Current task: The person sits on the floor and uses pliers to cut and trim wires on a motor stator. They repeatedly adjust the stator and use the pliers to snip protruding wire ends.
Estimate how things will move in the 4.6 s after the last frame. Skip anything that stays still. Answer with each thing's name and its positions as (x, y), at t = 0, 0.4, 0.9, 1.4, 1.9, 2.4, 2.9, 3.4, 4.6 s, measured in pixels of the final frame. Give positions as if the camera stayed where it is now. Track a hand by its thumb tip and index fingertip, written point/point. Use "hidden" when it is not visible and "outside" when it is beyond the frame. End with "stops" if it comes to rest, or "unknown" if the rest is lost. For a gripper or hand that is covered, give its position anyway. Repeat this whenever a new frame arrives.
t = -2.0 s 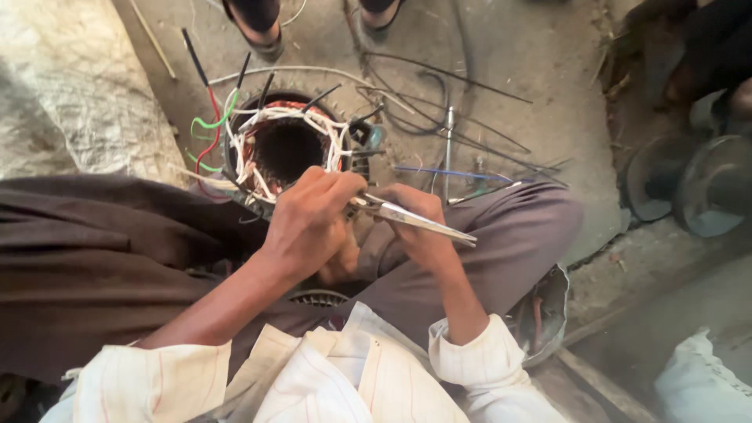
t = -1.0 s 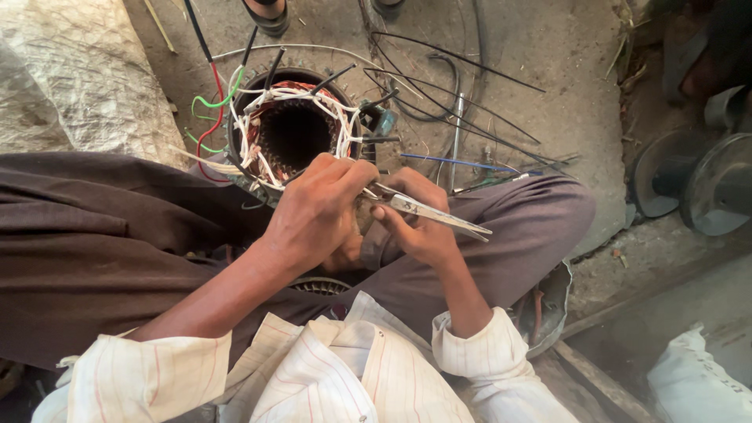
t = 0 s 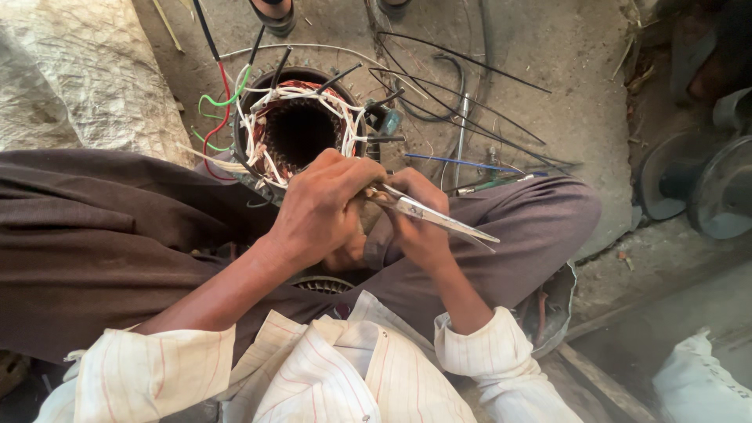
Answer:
metal scissors: (421, 211) (419, 199) (422, 199) (420, 203) (412, 191) (408, 186) (405, 191) (399, 189) (399, 186)
left hand: (361, 191)/(374, 178) (356, 186)/(369, 172) (359, 185)/(370, 170) (354, 190)/(372, 175) (355, 200)/(362, 173) (346, 197)/(353, 174) (343, 191)/(350, 175) stops
right hand: (375, 196)/(385, 188) (399, 198)/(396, 184) (378, 197)/(388, 184) (387, 198)/(385, 186) (387, 198)/(384, 190) (372, 194)/(368, 182) (368, 198)/(364, 185) (365, 197)/(360, 187) (366, 194)/(357, 185)

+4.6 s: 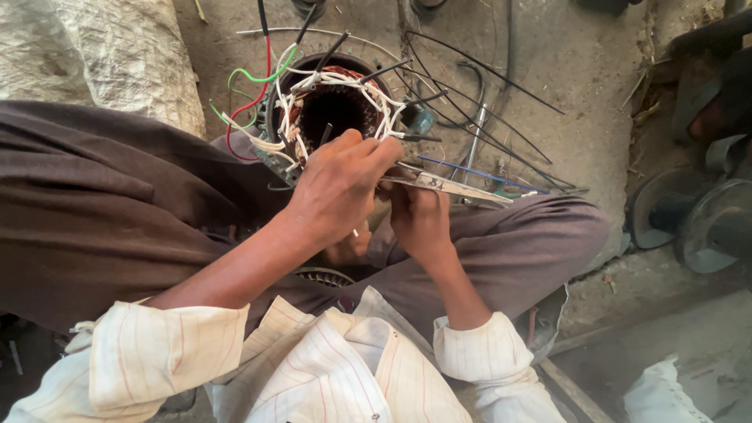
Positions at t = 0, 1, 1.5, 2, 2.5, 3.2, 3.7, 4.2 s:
metal scissors: (434, 182) (432, 179) (436, 174) (429, 150) (429, 147) (433, 151) (388, 163) (394, 243)
left hand: (371, 175)/(385, 160) (368, 172)/(385, 155) (369, 170)/(386, 153) (368, 166)/(381, 138) (367, 162)/(376, 139) (368, 161)/(379, 137) (396, 228)/(400, 178) (394, 291)/(390, 211)
right hand: (392, 185)/(385, 174) (391, 187)/(391, 169) (391, 181)/(388, 165) (395, 180)/(396, 170) (392, 183)/(393, 173) (388, 177)/(390, 165) (412, 184)/(416, 175) (418, 185)/(418, 177)

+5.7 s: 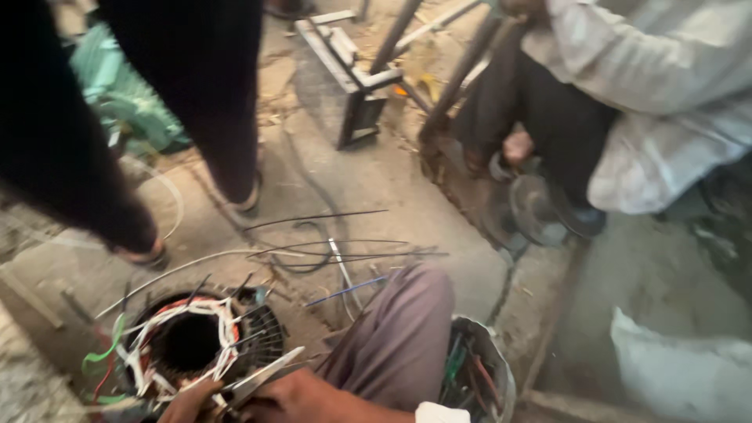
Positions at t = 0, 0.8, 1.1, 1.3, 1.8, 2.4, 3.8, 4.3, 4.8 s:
metal scissors: (250, 382) (235, 350) (239, 352) (245, 349) (247, 358) (248, 346) (261, 362) stops
motor stator with copper windings and lead wires: (194, 345) (194, 358) (198, 362) (197, 365) (179, 373) (146, 367) stops
left hand: (222, 392)/(226, 365) (224, 393)/(216, 376) (231, 397)/(219, 377) (230, 400)/(222, 379) (226, 399)/(211, 379) (211, 402)/(204, 379) (223, 399)/(216, 377) stops
right hand: (252, 414)/(244, 405) (243, 406)/(234, 406) (248, 375)/(238, 373) (254, 378)/(246, 373) (269, 375)/(259, 370) (268, 370)/(265, 365) (257, 383)/(254, 374) (266, 383)/(258, 370) (263, 383)/(260, 374)

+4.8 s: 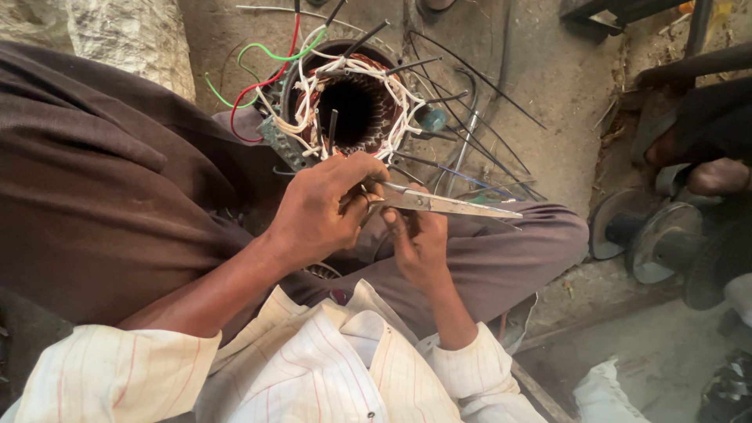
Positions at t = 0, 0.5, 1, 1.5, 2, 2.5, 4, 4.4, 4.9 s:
metal scissors: (428, 202) (425, 217) (416, 196) (415, 201) (412, 197) (418, 197) stops
left hand: (367, 197)/(379, 176) (371, 199)/(383, 185) (348, 191)/(365, 171) (350, 193)/(369, 169) (352, 219)/(370, 168) (355, 217)/(371, 167) (358, 194)/(371, 163) (356, 189)/(373, 163) (355, 188)/(371, 164)
right hand: (388, 213)/(386, 202) (388, 211)/(389, 198) (379, 223)/(381, 210) (366, 209)/(368, 199) (367, 209)/(365, 202) (375, 206)/(373, 200) (371, 204)/(366, 199) (374, 198)/(368, 197) (371, 201)/(370, 194)

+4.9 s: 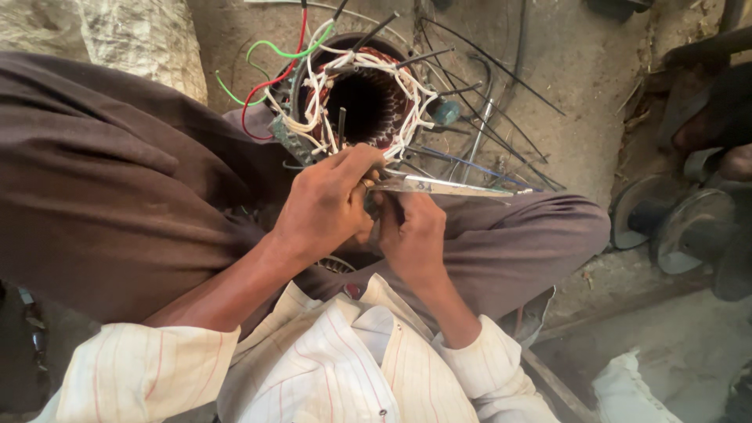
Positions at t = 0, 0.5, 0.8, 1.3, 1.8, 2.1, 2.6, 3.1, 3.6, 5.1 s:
metal scissors: (429, 186) (424, 164) (422, 169) (426, 181) (424, 189) (422, 191) (423, 191) (424, 191) (423, 189) (379, 223)
left hand: (364, 183)/(379, 158) (358, 169)/(368, 146) (356, 174)/(371, 147) (359, 176)/(378, 151) (366, 189)/(378, 157) (362, 177)/(379, 156) (360, 175)/(376, 158) (363, 174)/(376, 159) (360, 170)/(376, 157) (358, 270)/(364, 197)
right hand: (381, 195)/(380, 188) (378, 190)/(380, 183) (372, 187)/(374, 184) (379, 193)/(379, 189) (373, 188)/(374, 178) (377, 190)/(379, 178) (381, 186)/(369, 193) (378, 182)/(370, 178) (378, 187)/(375, 183) (399, 208)/(401, 195)

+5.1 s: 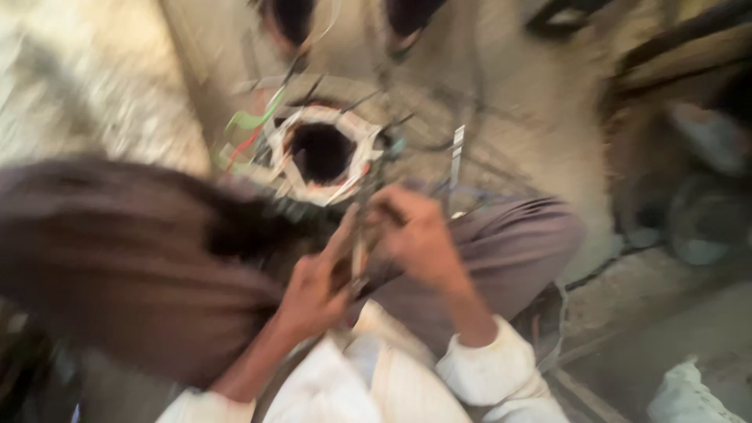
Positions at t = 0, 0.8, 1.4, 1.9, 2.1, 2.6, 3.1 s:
metal scissors: (361, 235) (372, 228) (479, 189) (478, 184) (474, 179) (501, 128) hidden
motor stator with copper windings and lead wires: (323, 156) (323, 156) (323, 156) (323, 156) (323, 156) (323, 156) (347, 139)
left hand: (349, 281)/(344, 214) (372, 212)/(377, 167) (439, 249)/(448, 221) (400, 212)/(401, 195) (340, 166)/(339, 154) (68, 267)/(69, 257) (299, 197)/(279, 158)
right hand: (372, 216)/(372, 205) (423, 202)/(404, 194) (484, 182)/(453, 188) (482, 175)/(453, 184) (475, 173)/(449, 180) (496, 116)/(483, 136) (436, 137)/(440, 135)

